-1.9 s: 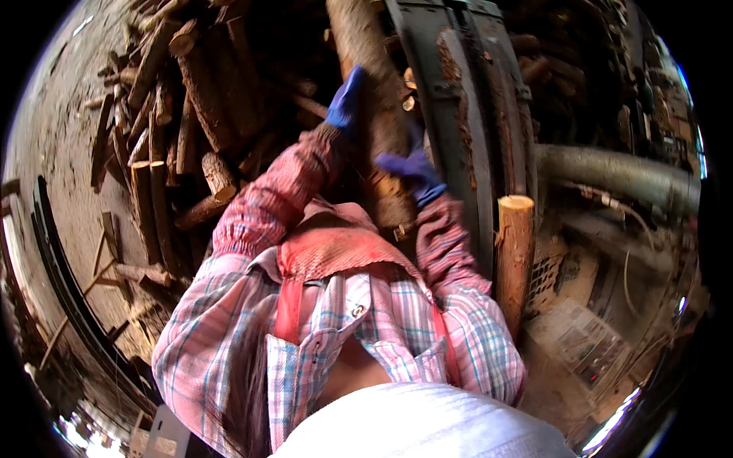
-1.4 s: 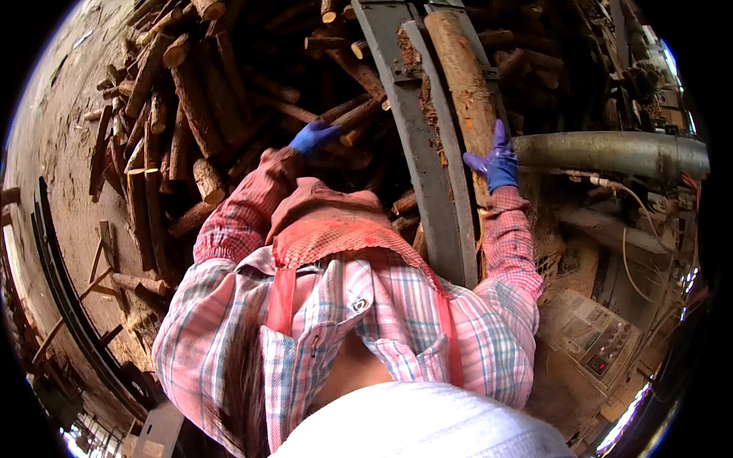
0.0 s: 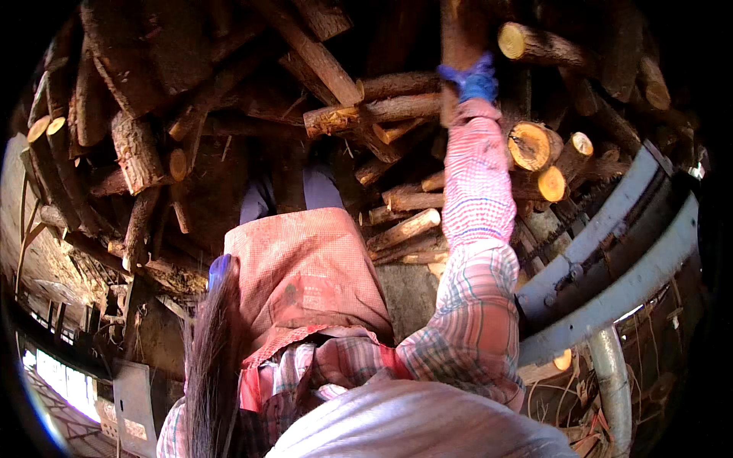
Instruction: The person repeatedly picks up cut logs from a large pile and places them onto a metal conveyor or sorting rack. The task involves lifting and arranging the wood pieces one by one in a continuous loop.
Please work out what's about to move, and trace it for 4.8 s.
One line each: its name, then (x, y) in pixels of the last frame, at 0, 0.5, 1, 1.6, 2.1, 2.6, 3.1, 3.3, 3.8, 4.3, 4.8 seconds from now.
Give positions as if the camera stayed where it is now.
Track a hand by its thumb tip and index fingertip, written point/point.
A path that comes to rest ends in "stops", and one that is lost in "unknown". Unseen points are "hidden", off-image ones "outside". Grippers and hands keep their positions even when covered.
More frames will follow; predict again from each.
log with orange stripped side: (464, 48) (304, 188) outside (566, 360) (495, 411) stops
thick rough-barked log: (535, 147) (535, 147) (535, 147) (535, 147) (535, 147) (524, 147) (322, 253) (250, 287) (580, 428) (587, 307) (555, 365)
left hand: (227, 259)/(230, 257) (212, 220)/(221, 208) outside/(544, 421) (212, 226)/(204, 212) (210, 241)/(207, 225) (218, 231)/(220, 219) (289, 173)/(318, 181) (207, 185)/(243, 169) outside/(638, 420) (274, 254)/(267, 224) (214, 244)/(218, 241)
right hand: (434, 69)/(480, 53) (318, 186)/(298, 180) (501, 425)/(539, 394) (529, 335)/(579, 340) (512, 148)/(482, 131) (536, 157)/(522, 124) (325, 311)/(320, 270) (288, 362)/(281, 319) (525, 376)/(587, 366) (518, 332)/(558, 325) (430, 194)/(411, 185)

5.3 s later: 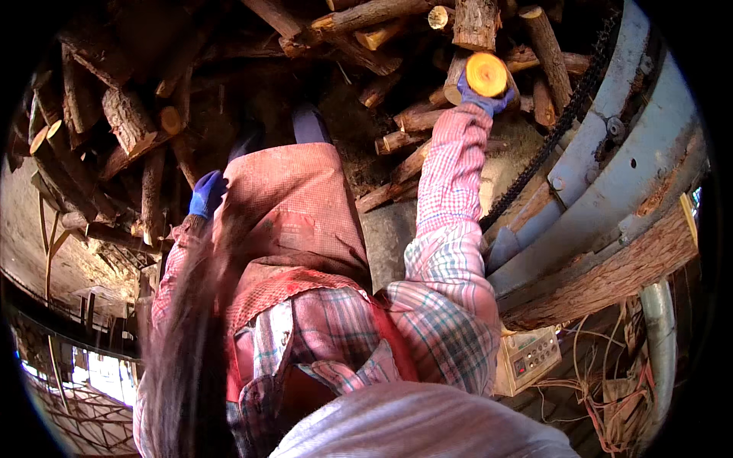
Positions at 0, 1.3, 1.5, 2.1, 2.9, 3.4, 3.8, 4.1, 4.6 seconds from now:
reddish log with yellow cut end: (488, 79) hidden (669, 363) (460, 411) stops
knotty log with branch stubs: (476, 23) (476, 23) (476, 23) (476, 23) outside (245, 174) (199, 312) outside (601, 437)

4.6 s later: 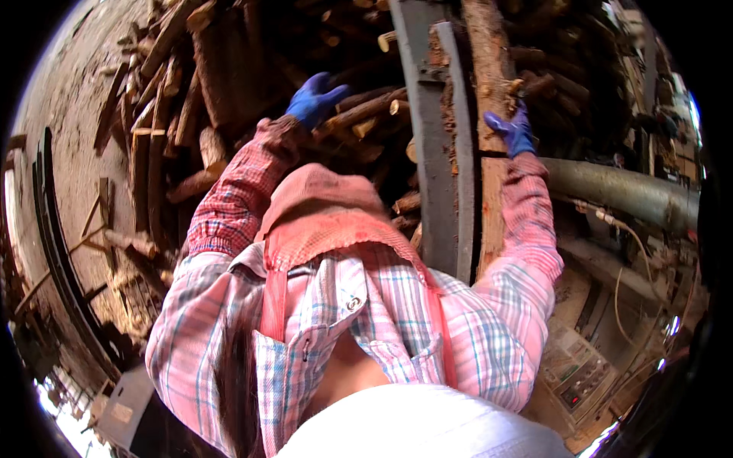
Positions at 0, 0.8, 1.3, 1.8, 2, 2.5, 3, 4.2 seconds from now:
knotty log with branch stubs: (491, 71) (377, 60) (377, 60) (377, 60) (377, 60) (377, 60) (377, 60) hidden
reddish partly peeled log: hidden hidden hidden (289, 163) (305, 189) (325, 222) (333, 100) (505, 159)
left hand: (343, 86)/(329, 77) (234, 178)/(235, 175) (268, 196)/(271, 189) (272, 152)/(268, 150) (279, 182)/(283, 186) (287, 235)/(289, 197) (320, 129)/(325, 96) (218, 254)/(218, 257)
right hand: (483, 113)/(507, 93) (360, 168)/(377, 158) (370, 234)/(370, 238) (339, 221)/(339, 223) (337, 191)/(328, 194) (331, 207)/(319, 218) (301, 181)/(330, 133) (341, 151)/(357, 130)

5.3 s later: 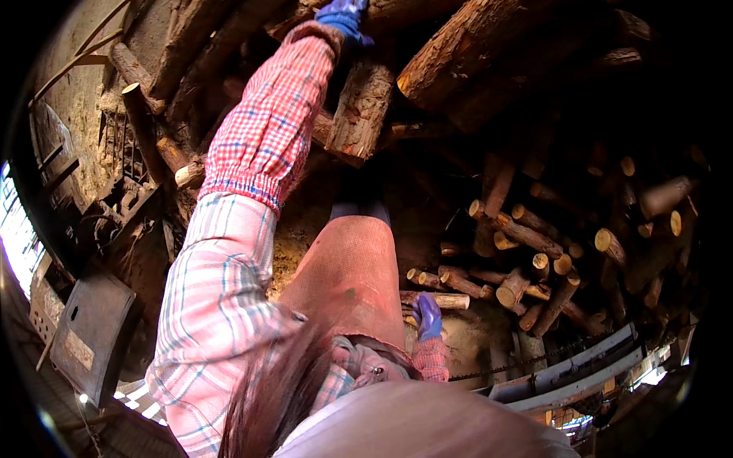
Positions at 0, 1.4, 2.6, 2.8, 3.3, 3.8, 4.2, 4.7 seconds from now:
smooth tan log: (392, 11) (366, 301) (524, 419) stops
thick log with yellow gash: (360, 111) (360, 111) (360, 111) (360, 111) (349, 74) (332, 129) (382, 306) outside
left hand: (369, 34)/outside (361, 352)/(362, 314) (361, 304)/(348, 280) (347, 247)/(337, 233) (344, 135)/(338, 121) (316, 143)/(334, 154) (372, 200)/(395, 204) (547, 430)/(557, 412)
right hand: (422, 297)/(421, 294) (408, 285)/(371, 264) (525, 381)/(546, 386) (432, 270)/(462, 241) (348, 98)/(382, 95) (380, 158)/(357, 151) (404, 346)/(377, 322) (476, 454)/(512, 438)

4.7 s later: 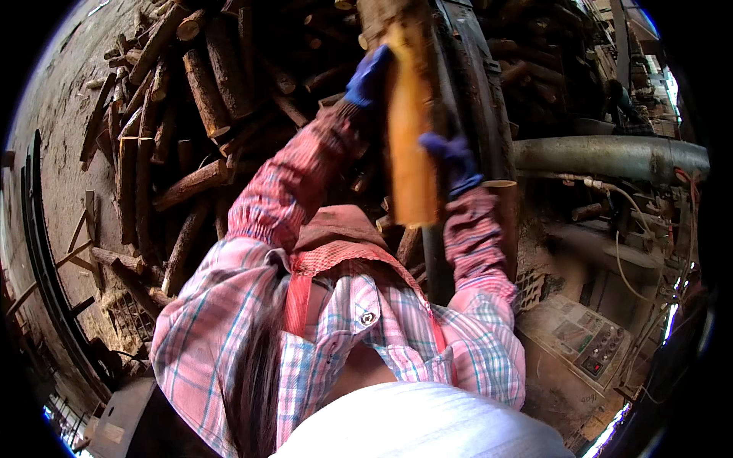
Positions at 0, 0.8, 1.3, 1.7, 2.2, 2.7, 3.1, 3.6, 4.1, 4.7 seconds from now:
thick log with yellow gash: (405, 114) (487, 137) (461, 130) (461, 130) (461, 130) (461, 130) (461, 130) (461, 130) hidden hidden
reddish-brown bark log: (192, 184) (192, 184) (192, 184) (192, 184) (203, 186) (204, 204) (278, 153) (482, 124) (488, 226) (488, 226)
left hand: (380, 49)/(391, 50) (249, 257)/(247, 255) (226, 229)/(233, 238) (209, 239)/(212, 249) (193, 182)/(199, 202) (198, 206)/(211, 205) (269, 146)/(285, 148) (390, 131)/(385, 119) (254, 226)/(254, 232) (202, 257)/(213, 261)
right hand: (420, 140)/(434, 102) (479, 124)/(502, 98) (293, 197)/(294, 174) (280, 190)/(290, 184) (221, 174)/(226, 160) (207, 198)/(213, 206) (294, 171)/(294, 168) (471, 156)/(500, 129) (413, 133)/(424, 109) (243, 220)/(246, 206)

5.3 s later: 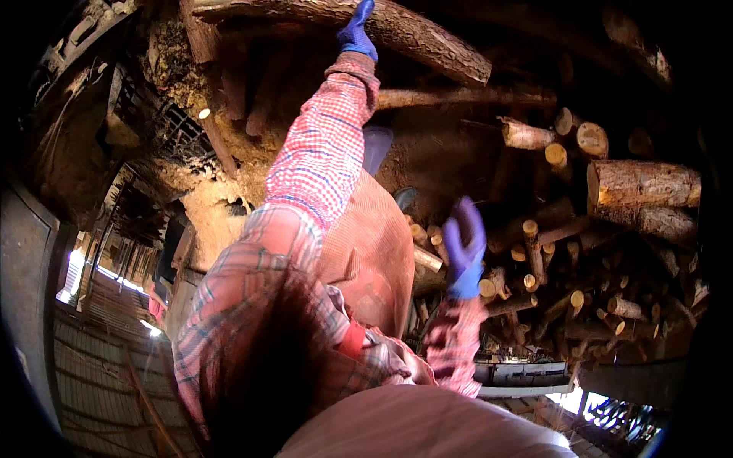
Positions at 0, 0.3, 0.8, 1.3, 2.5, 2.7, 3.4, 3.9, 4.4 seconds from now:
long curved log with pale tip: (366, 21) (334, 101) (480, 425) (467, 426) hidden hidden hidden hidden (396, 435)
large shaggy log with split end: hidden hidden hidden hidden outside outside (297, 0) (371, 149) (481, 367)
left hand: (361, 7)/(362, 4) (366, 97)/(381, 96) (495, 375)/(502, 362) (489, 380)/(505, 362) (278, 33)/(269, 35) (232, 30)/(239, 39) (233, 42)/(215, 27) (314, 281)/(265, 257) (437, 412)/(486, 383)
right hand: (447, 221)/(465, 201) (388, 191)/(437, 122) (444, 378)/(481, 368) (463, 384)/(475, 391) (438, 282)/(450, 266) (468, 241)/(471, 230) (381, 31)/(370, 30) (448, 144)/(401, 91) (411, 407)/(482, 402)

